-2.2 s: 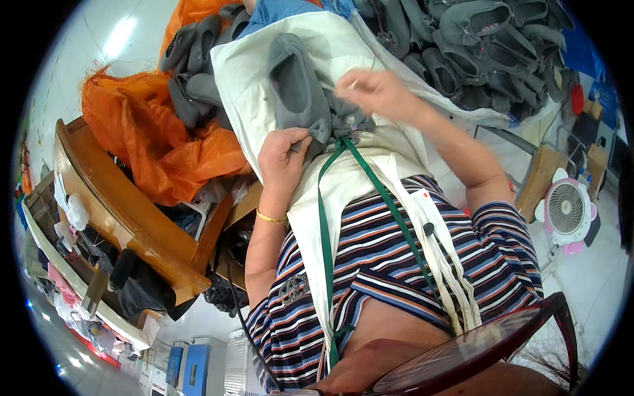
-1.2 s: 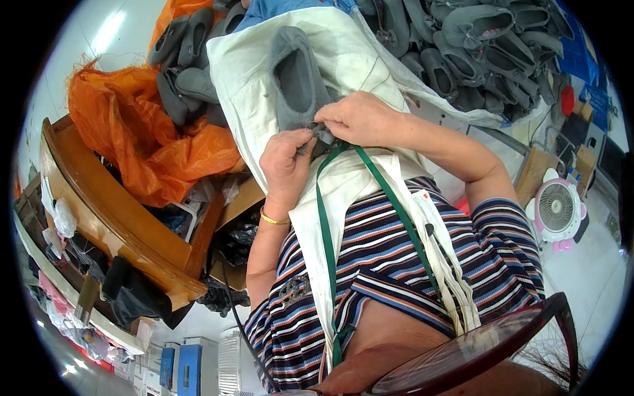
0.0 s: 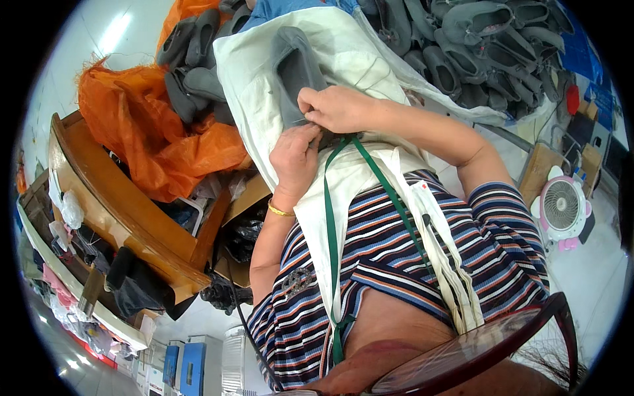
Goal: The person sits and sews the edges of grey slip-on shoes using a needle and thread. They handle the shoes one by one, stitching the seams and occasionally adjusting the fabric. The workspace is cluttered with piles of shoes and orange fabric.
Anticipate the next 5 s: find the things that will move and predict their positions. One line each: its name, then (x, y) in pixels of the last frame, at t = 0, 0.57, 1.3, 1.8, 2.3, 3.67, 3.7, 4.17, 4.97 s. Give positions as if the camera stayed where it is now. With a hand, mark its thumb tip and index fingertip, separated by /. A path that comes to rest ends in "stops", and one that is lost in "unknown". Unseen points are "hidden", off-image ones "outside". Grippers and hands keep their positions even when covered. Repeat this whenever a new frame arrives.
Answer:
grey slip-on shoe with bow: (299, 79) (294, 84) (303, 98) (305, 91) (307, 94) (304, 88) (303, 88) (305, 95) (303, 94)
sewing needle with grey thread: (302, 116) (295, 120) (302, 113) (308, 108) (318, 133) (305, 129) (304, 131) (288, 82) (302, 103)
left hand: (317, 136)/(315, 130) (309, 141)/(310, 134) (314, 138)/(311, 131) (315, 140)/(308, 130) (312, 141)/(304, 138) (312, 145)/(311, 137) (312, 145)/(311, 138) (312, 143)/(310, 134) (306, 144)/(303, 133)

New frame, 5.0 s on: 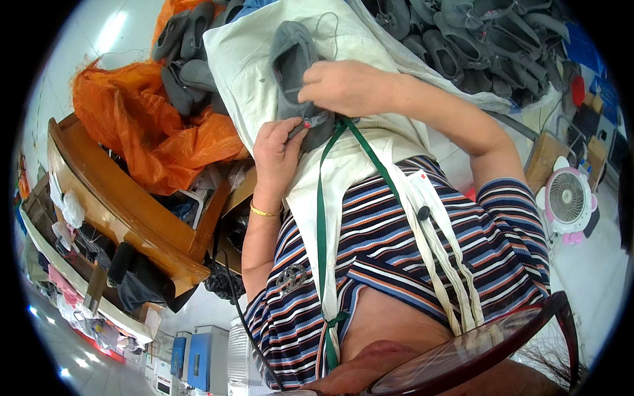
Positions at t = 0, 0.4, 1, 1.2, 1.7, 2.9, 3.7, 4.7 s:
grey slip-on shoe with bow: (296, 81) (293, 78) (297, 82) (301, 84) (259, 82) (286, 108) stops
sewing needle with grey thread: (295, 91) (293, 104) (292, 62) (302, 60) (370, 24) (258, 98) (279, 82) (296, 83)
left hand: (301, 133)/(298, 121) (299, 130)/(297, 119) (300, 122)/(296, 114) (301, 133)/(290, 135) (218, 121)/(206, 112) (265, 110)/(252, 105) (252, 102)/(259, 104) (254, 112)/(253, 113)
right hand: (321, 102)/(313, 97) (311, 109)/(314, 105) (296, 70)/(307, 71) (303, 72)/(316, 73) (376, 26)/(383, 28) (270, 100)/(262, 92) (288, 87)/(298, 78) (306, 53)/(317, 69)

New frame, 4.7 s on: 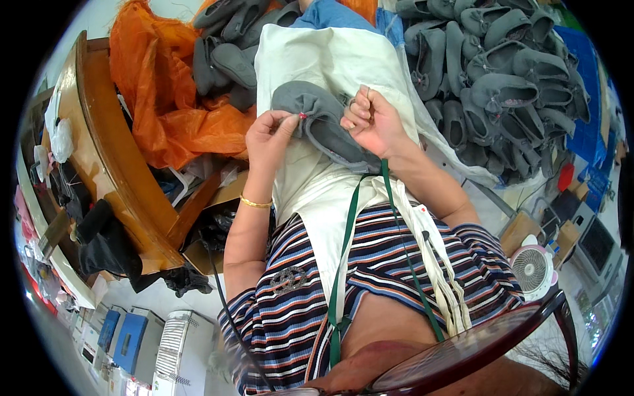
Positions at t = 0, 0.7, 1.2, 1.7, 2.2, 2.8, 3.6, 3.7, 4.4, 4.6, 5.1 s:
sewing needle with grey thread: (346, 109) (347, 117) (319, 149) (447, 100) (315, 106) (311, 118) (307, 114) (307, 113) (305, 114) (305, 113) (295, 106)
left hand: (295, 118)/(292, 119) (291, 120)/(288, 120) (335, 111)/(295, 107) (296, 105)/(285, 108) (294, 111)/(289, 113) (295, 112)/(294, 114) stops
right hand: (364, 87)/(369, 104) (367, 95)/(371, 117) (324, 166)/(323, 164) (453, 105)/(450, 99) (325, 111)/(323, 105) (327, 123)/(323, 120) (319, 120)/(319, 116) (320, 120)/(320, 116) (318, 119)/(317, 115) (315, 118)/(317, 113) (307, 105)/(307, 102)

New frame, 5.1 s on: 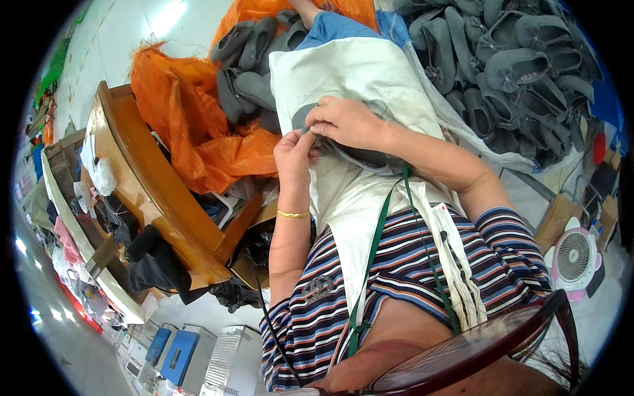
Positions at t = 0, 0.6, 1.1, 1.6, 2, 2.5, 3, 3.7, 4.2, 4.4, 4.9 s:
grey slip-on shoe with bow: (347, 145) (352, 140) (353, 136) (351, 137) (348, 139) (349, 138) (346, 130) (344, 168) (347, 167) (350, 163) (354, 159)
sewing needle with grey thread: (307, 129) (325, 89) (500, 24) (346, 93) (330, 75) (348, 74) (344, 84) (370, 129) (379, 137) (388, 139) (383, 134)
left hand: (311, 130)/(311, 135) (312, 125)/(310, 134) (309, 121)/(311, 133) (306, 131)/(308, 149) (303, 132)/(305, 142) (335, 140)/(330, 136) (319, 117)/(312, 98) (343, 140)/(351, 122) (343, 133)/(351, 120) (345, 129)/(352, 114) (351, 126)/(355, 114)
right hand: (318, 125)/(319, 123) (325, 93)/(325, 101) (529, 27)/(527, 30) (351, 104)/(356, 101) (330, 67)/(338, 85) (351, 67)/(360, 86) (350, 70)/(356, 95) (374, 124)/(373, 145) (382, 135)/(380, 154) (392, 138)/(387, 156) (386, 130)/(384, 149)

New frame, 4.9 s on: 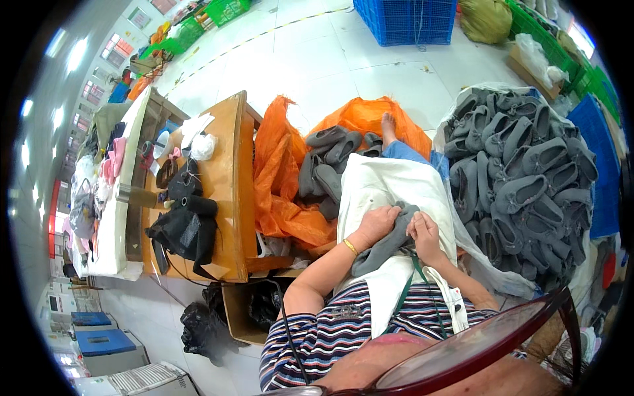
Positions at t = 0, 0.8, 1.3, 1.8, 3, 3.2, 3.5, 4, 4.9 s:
sewing needle with grey thread: (414, 217) (417, 221) (418, 221) (439, 223) (480, 213) (522, 236) (511, 237) (536, 244) (407, 227)
left hand: (392, 217)/(398, 209) (392, 220)/(401, 215) (409, 224)/(397, 228) (396, 222)/(390, 225) (389, 216)/(389, 219) (390, 213)/(388, 218) (397, 223)/(383, 222) (398, 215)/(390, 203) (405, 226)/(401, 234)
right hand: (416, 214)/(412, 228) (419, 221)/(416, 234) (410, 233)/(415, 230) (442, 228)/(440, 226) (486, 211)/(486, 216) (528, 237)/(527, 241) (519, 239)/(518, 242) (541, 246)/(546, 244) (407, 234)/(412, 232)

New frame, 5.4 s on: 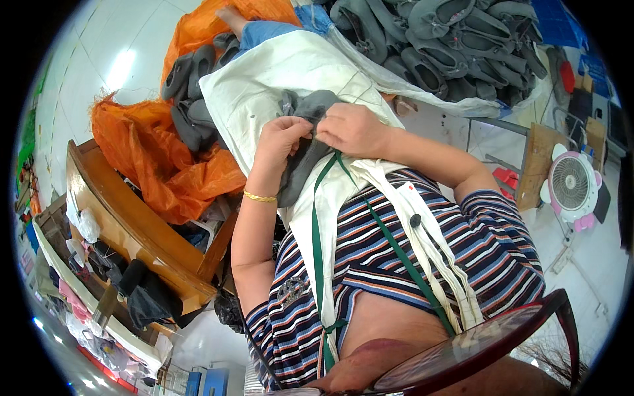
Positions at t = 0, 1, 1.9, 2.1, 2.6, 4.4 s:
grey slip-on shoe with bow: (305, 150) (302, 150) (298, 141) stops
sewing needle with grey thread: (314, 129) (300, 116) (442, 8) (466, 7) (450, 12) (314, 86)
left hand: (307, 126)/(309, 126) (293, 117)/(296, 118) (287, 110)/(288, 108) (283, 109)/(284, 109) (280, 109)/(280, 109) (284, 105)/(282, 107)
right hand: (321, 135)/(325, 128) (309, 118)/(309, 116) outside/(450, 2) (494, 1)/(489, 7) (470, 15)/(469, 21) (327, 91)/(324, 89)

